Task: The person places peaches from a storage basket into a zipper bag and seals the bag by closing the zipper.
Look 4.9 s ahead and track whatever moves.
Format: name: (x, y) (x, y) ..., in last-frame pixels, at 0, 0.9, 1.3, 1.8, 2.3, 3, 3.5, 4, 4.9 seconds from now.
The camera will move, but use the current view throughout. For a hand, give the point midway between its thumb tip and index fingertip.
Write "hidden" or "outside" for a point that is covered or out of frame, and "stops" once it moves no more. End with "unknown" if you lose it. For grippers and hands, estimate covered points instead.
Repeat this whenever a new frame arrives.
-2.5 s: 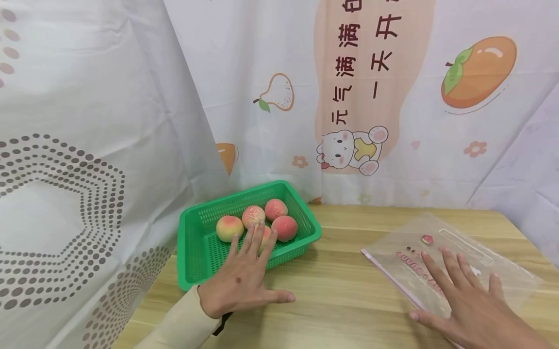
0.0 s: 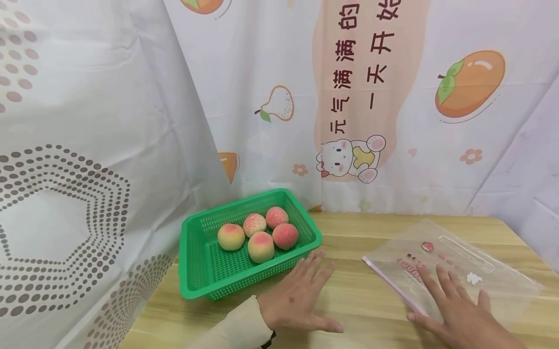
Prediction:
left hand: (338, 298) (361, 298) (365, 297) unknown
right hand: (417, 288) (418, 289) (417, 289) (419, 291) (422, 292) (421, 295) (419, 300) (414, 303) (417, 310)

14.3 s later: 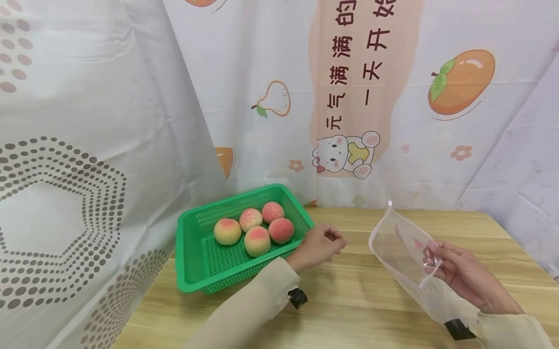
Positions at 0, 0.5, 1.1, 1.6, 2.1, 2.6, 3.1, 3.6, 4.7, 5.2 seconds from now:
left hand: (345, 243) (327, 225) (304, 209) (278, 191) (255, 188) unknown

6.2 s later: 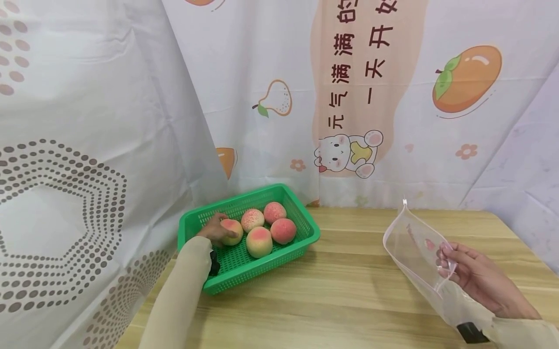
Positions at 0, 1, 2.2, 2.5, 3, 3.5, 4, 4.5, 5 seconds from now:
yellow-pink peach: (230, 232) (228, 228) (233, 217) (234, 217) (238, 215) (247, 214) (251, 213) (256, 212) (261, 213)
left hand: (228, 229) (227, 225) (231, 212) (232, 212) (237, 210) (245, 208) (250, 208) (256, 208) (262, 209)

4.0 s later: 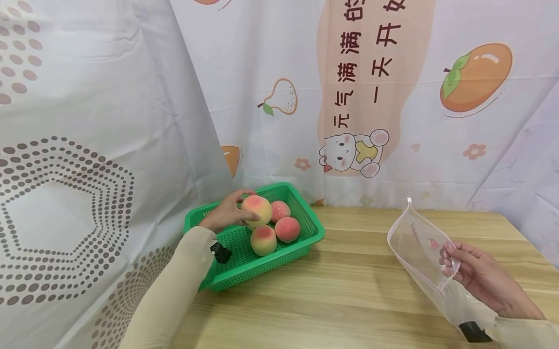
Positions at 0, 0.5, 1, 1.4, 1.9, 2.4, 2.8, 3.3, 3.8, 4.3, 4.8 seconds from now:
yellow-pink peach: (256, 211) (260, 211) (266, 211) (272, 212) (276, 214) (283, 214) (288, 215) (293, 215) (297, 216) (302, 218) (306, 219)
left hand: (255, 206) (260, 206) (266, 208) (273, 208) (278, 209) (284, 210) (289, 210) (293, 211) (298, 213) (304, 213) (308, 215)

